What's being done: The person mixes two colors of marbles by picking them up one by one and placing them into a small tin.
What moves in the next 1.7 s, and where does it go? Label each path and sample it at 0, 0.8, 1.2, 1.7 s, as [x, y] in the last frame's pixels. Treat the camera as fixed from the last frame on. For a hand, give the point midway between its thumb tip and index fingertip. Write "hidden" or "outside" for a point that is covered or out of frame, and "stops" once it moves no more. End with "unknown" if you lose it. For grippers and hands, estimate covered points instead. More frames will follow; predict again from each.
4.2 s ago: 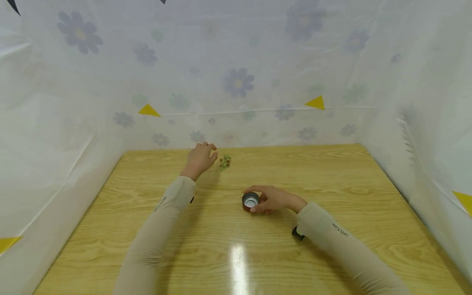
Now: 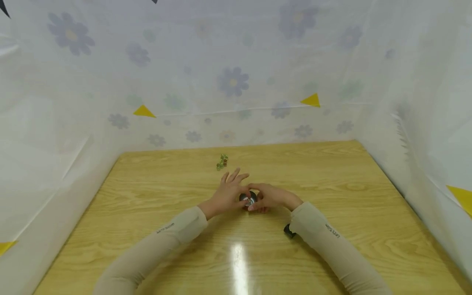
left hand: [252, 201] [255, 203] [253, 198] [234, 173]

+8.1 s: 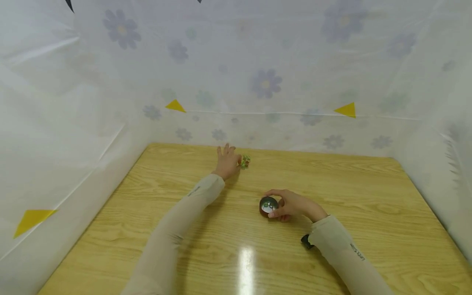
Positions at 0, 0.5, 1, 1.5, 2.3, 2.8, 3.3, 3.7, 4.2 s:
small green glass marble: [240, 165] [239, 165] [239, 165] [239, 165] [267, 199] [268, 205] hidden hidden hidden
left hand: [242, 166] [242, 164] [236, 165] [239, 164] [269, 199] [270, 205] [263, 189] [248, 170] [251, 167]

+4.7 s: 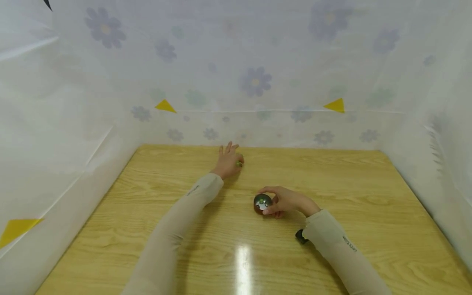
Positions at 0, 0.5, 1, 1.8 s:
small amber glass marble: hidden hidden [242, 167] [250, 172]

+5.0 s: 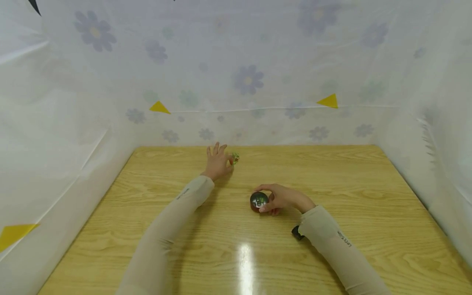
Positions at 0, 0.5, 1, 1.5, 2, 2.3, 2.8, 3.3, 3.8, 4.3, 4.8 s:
small green glass marble: [232, 165] [231, 166] [230, 166] [235, 170] [245, 179] [252, 190] [256, 201] hidden hidden hidden hidden
left hand: [235, 166] [234, 167] [232, 166] [237, 170] [246, 180] [254, 191] [258, 201] [256, 194] [242, 172] [237, 163] [236, 163]

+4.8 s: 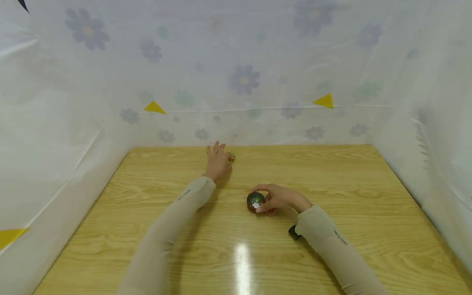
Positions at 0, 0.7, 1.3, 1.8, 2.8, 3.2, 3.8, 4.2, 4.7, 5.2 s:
small amber glass marble: [232, 162] [231, 164] [230, 164] [234, 167] [254, 198] hidden hidden hidden hidden hidden
left hand: [233, 163] [233, 165] [231, 166] [236, 168] [257, 199] [257, 195] [239, 172] [233, 163] stops

